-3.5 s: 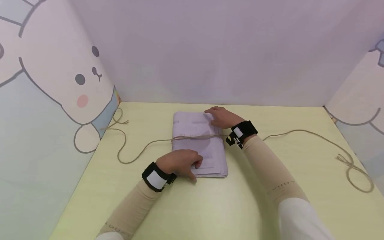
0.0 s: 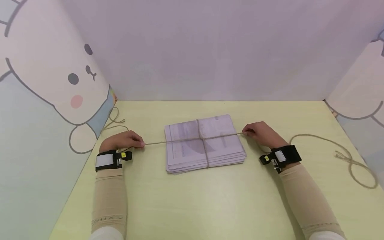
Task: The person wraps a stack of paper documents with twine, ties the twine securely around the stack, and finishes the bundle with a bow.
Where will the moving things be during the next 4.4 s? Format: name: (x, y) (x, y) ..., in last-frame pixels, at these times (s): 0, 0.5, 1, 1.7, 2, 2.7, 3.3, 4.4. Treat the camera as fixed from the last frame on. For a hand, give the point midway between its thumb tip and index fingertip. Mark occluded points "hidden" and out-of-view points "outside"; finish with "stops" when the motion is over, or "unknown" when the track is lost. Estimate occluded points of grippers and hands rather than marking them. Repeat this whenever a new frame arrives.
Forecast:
left hand: (147, 146) (163, 142) (172, 139) (167, 138) (163, 141) (171, 138) (170, 139) (176, 131)
right hand: (245, 133) (238, 132) (241, 144) (248, 141) (247, 144) (234, 141) (238, 141) (237, 137)

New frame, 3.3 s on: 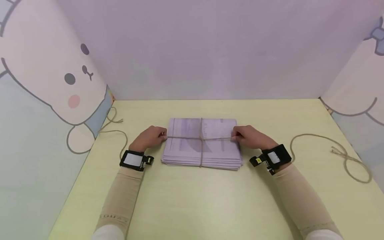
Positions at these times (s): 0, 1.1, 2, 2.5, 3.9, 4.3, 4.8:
stack of folded paper documents: (202, 142) (202, 142) (206, 142) (207, 126) (203, 136) stops
long beige twine: (202, 139) (202, 140) (205, 141) (206, 125) (201, 136) stops
left hand: (168, 138) (174, 130) (173, 140) (170, 123) (164, 135) (161, 133) (162, 125)
right hand: (235, 139) (235, 135) (236, 128) (246, 118) (245, 136) (246, 135) (247, 130)

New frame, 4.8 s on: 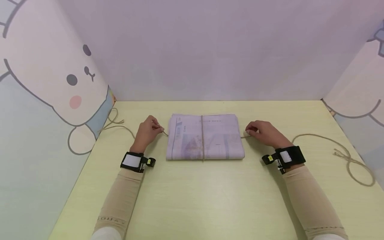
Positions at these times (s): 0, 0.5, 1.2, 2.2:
left hand: (163, 126) (174, 124) (196, 144) (172, 135)
right hand: (249, 131) (248, 130) (244, 130) (200, 146)

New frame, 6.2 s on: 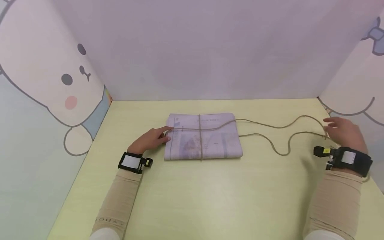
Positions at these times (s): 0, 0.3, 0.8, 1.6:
right hand: (325, 123) (331, 137) (325, 140) (258, 113)

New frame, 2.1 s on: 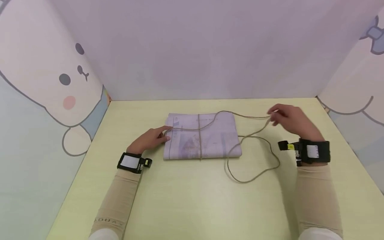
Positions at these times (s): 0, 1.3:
right hand: (270, 116) (282, 115)

